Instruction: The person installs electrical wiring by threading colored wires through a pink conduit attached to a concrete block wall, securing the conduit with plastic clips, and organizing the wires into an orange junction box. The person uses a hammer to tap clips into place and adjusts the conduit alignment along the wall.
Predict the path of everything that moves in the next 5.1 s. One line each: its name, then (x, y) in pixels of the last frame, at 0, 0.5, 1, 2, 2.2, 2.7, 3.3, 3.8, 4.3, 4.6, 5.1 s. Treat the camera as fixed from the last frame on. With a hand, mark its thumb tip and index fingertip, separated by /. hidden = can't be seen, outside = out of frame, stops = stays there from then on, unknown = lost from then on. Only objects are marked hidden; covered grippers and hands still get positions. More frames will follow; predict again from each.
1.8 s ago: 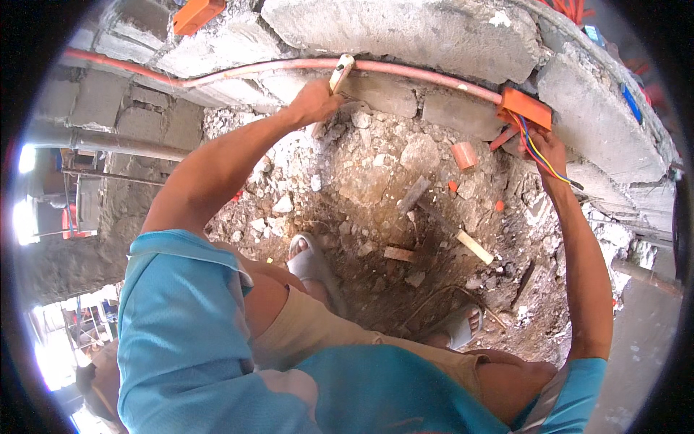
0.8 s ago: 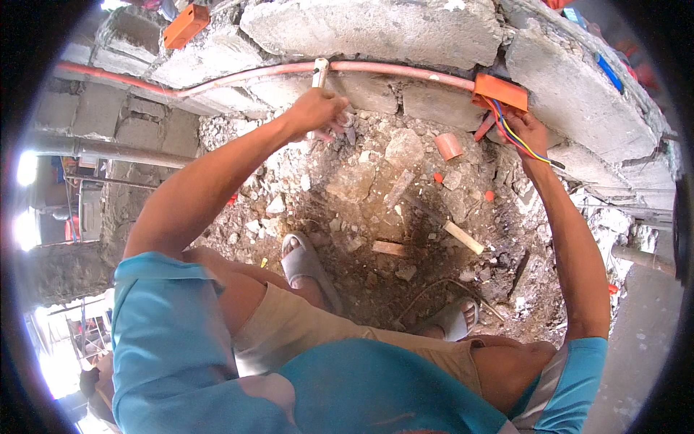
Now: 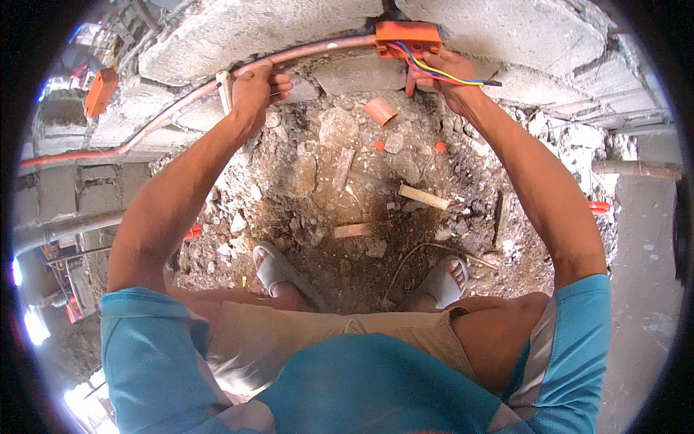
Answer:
left hand: (269, 64)/(277, 70) (279, 60)/(301, 60) (392, 61)/(386, 58) (386, 45)/(390, 52) (390, 45)/(391, 53) (384, 47)/(386, 53) (386, 52)/(391, 57) (251, 73)/(259, 71) (251, 71)/(258, 70) (253, 68)/(255, 71) (245, 72)/(256, 69)

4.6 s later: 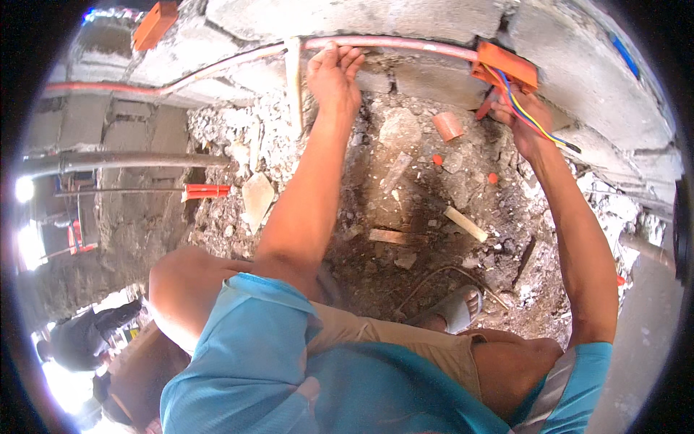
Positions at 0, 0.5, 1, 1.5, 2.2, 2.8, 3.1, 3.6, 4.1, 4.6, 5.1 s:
left hand: (330, 45)/(330, 48) (320, 46)/(332, 46) (318, 46)/(331, 45) (321, 45)/(334, 44) (320, 47)/(332, 46) (321, 47)/(336, 46) (317, 50)/(332, 48) (431, 71)/(440, 84) (466, 79)/(466, 85) (478, 60)/(484, 72) (477, 59)/(481, 63)

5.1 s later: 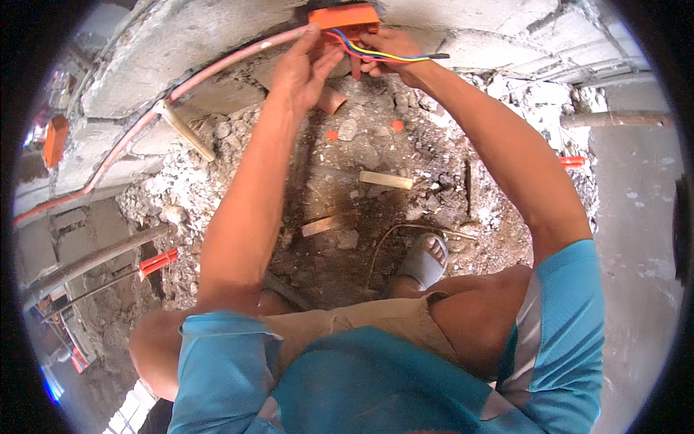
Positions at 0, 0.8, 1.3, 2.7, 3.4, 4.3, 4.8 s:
left hand: (314, 27)/(325, 28) (307, 29)/(322, 28) (311, 30)/(324, 31) (311, 27)/(325, 30) (318, 27)/(336, 34) (319, 25)/(334, 24) (318, 16)/(339, 24)
right hand: (359, 35)/(354, 47) (368, 35)/(363, 42) (366, 38)/(365, 48) (364, 36)/(366, 50) (363, 35)/(363, 49) (368, 68)/(385, 77) (350, 123)/(364, 117)

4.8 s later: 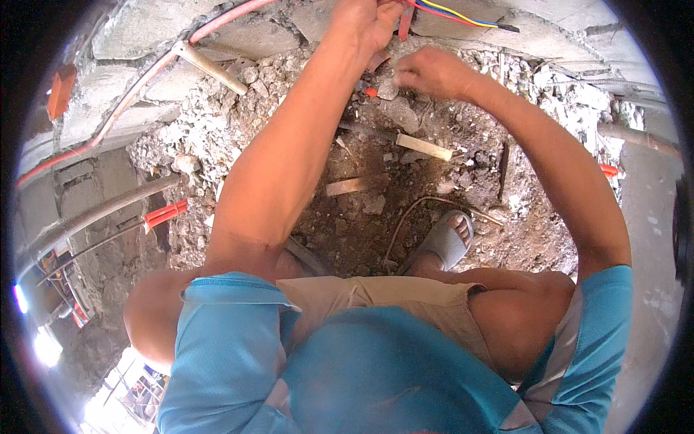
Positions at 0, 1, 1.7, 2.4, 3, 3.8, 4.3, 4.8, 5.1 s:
left hand: outside outside outside outside outside outside outside outside (382, 3)/(388, 21)
right hand: (397, 81)/(411, 77) (409, 103)/(421, 97) (492, 92)/(496, 92) (453, 58)/(467, 59) (423, 74)/(437, 72) (307, 157)/(305, 144) (319, 142)/(322, 137) (324, 138)/(327, 135) (322, 117)/(322, 107)

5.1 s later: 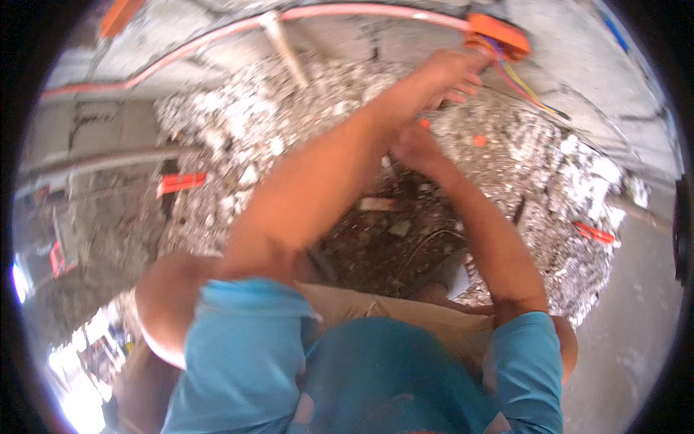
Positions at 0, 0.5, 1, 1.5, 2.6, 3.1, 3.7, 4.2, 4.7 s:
hammer with pale grip: (438, 171) (438, 171) (438, 171) (438, 171) (438, 171) (438, 171) (429, 169) (406, 191) (392, 194)
left hand: (477, 59)/(469, 73) (110, 192)/(118, 182) (205, 250)/(206, 247) (190, 183)/(189, 168) (373, 183)/(372, 176) (368, 261)/(362, 257) (349, 262)/(344, 253) (323, 232)/(320, 223) (337, 202)/(327, 197)
right hand: (381, 135)/(381, 125) (362, 132)/(365, 130) (352, 121)/(354, 117) (529, 155)/(528, 156) (513, 207)/(512, 205) (480, 222)/(479, 219) (463, 203)/(465, 192) (437, 253)/(424, 238) (493, 232)/(488, 231)

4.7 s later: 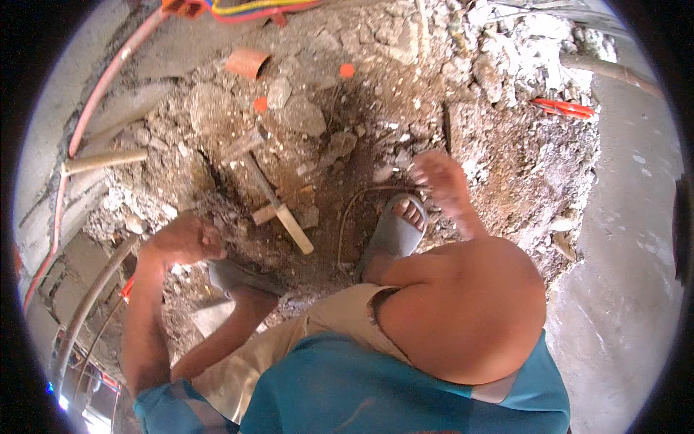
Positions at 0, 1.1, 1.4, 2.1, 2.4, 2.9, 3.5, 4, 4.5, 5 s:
crumpled translucent plastic scrap: hidden hidden hidden (264, 57) (239, 91) (232, 95) (237, 96) (231, 97) (234, 66) (233, 19)
left hand: (220, 254)/(213, 252) (149, 235)/(146, 230) (178, 232)/(174, 219) (243, 81)/(253, 66) (211, 87)/(227, 79) (232, 108)/(218, 96) (227, 105)/(242, 104) (224, 96)/(246, 107) (223, 72)/(243, 68) (226, 49)/(221, 37)
right hand: (417, 166)/(411, 166) (436, 145)/(438, 135) (461, 45)/(471, 43) (300, 74)/(291, 69) (278, 92)/(275, 86) (245, 81)/(240, 80) (243, 92)/(240, 85) (248, 105)/(242, 92) (244, 68)/(236, 51) (253, 2)/(247, 0)

